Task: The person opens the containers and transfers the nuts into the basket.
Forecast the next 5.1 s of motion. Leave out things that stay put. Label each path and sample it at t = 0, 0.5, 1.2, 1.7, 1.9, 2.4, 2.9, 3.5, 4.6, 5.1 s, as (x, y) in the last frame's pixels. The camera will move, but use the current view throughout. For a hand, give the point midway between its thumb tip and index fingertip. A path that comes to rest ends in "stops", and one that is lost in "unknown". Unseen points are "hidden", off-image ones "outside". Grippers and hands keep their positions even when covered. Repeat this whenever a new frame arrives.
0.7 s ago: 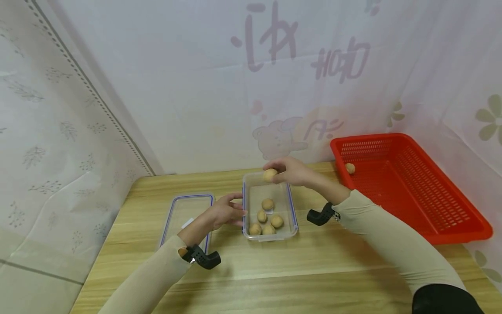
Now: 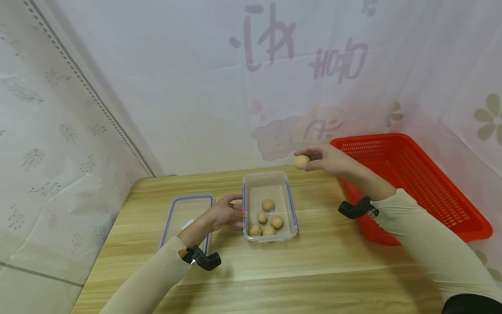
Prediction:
tan walnut: (302, 161) (334, 152) (361, 153) (367, 159) (366, 162) (363, 167) stops
right hand: (293, 162) (326, 151) (353, 151) (359, 157) (359, 160) (357, 165) (356, 165) (357, 165) (349, 159) (331, 164)

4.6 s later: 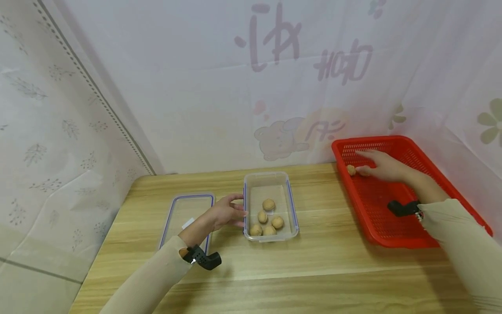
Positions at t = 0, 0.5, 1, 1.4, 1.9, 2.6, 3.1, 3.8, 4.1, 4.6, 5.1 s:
tan walnut: (268, 205) (268, 205) (268, 205) (268, 205) (268, 205) (268, 205) (268, 204) (267, 206) (265, 205) (262, 196) (265, 188)
right hand: (351, 162) (333, 167) (312, 173) (291, 180) (270, 187) (257, 194) (259, 203) (258, 206) (256, 205) (252, 197) (255, 187)

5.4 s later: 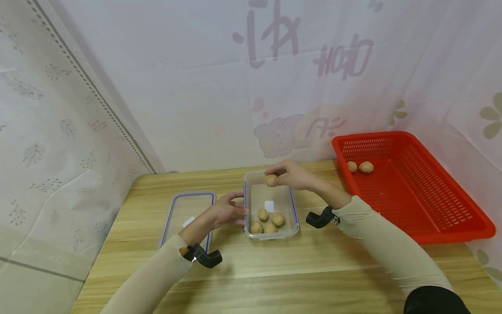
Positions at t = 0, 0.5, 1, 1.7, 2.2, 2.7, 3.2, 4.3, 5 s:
tan walnut: (271, 180) (293, 167) (321, 158) (351, 150) (370, 151) (378, 157) (383, 167) stops
right hand: (261, 180) (284, 167) (312, 157) (343, 148) (363, 149) (373, 154) (379, 164) (378, 165) (378, 161)

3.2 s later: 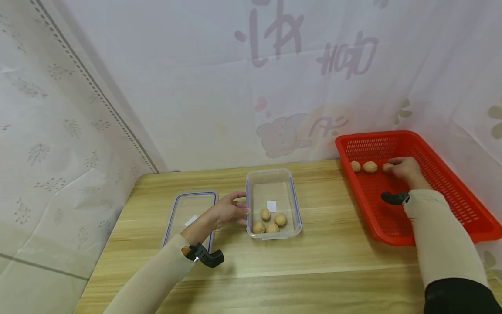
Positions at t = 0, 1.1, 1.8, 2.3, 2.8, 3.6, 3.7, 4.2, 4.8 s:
right hand: (384, 164) (383, 165) (383, 161) (381, 148) (367, 145) (327, 155) (322, 157) (297, 167) (273, 181)

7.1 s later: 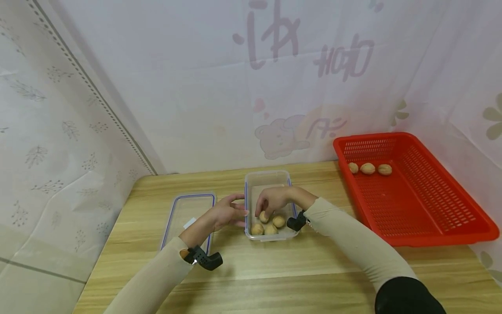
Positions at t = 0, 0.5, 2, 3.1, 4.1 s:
tan walnut: (264, 217) (263, 218) (264, 192) (314, 161) (353, 158)
right hand: (255, 218) (256, 218) (255, 192) (307, 160) (348, 154)

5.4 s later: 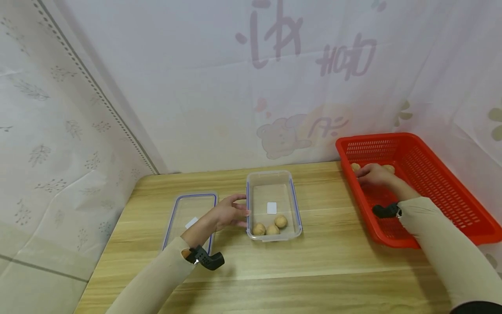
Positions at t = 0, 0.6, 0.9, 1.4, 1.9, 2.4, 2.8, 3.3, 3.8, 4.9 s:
right hand: (350, 180) (352, 180) (352, 178) (357, 172) (350, 170) (340, 169) (324, 170) (303, 172) (286, 177) (255, 200)

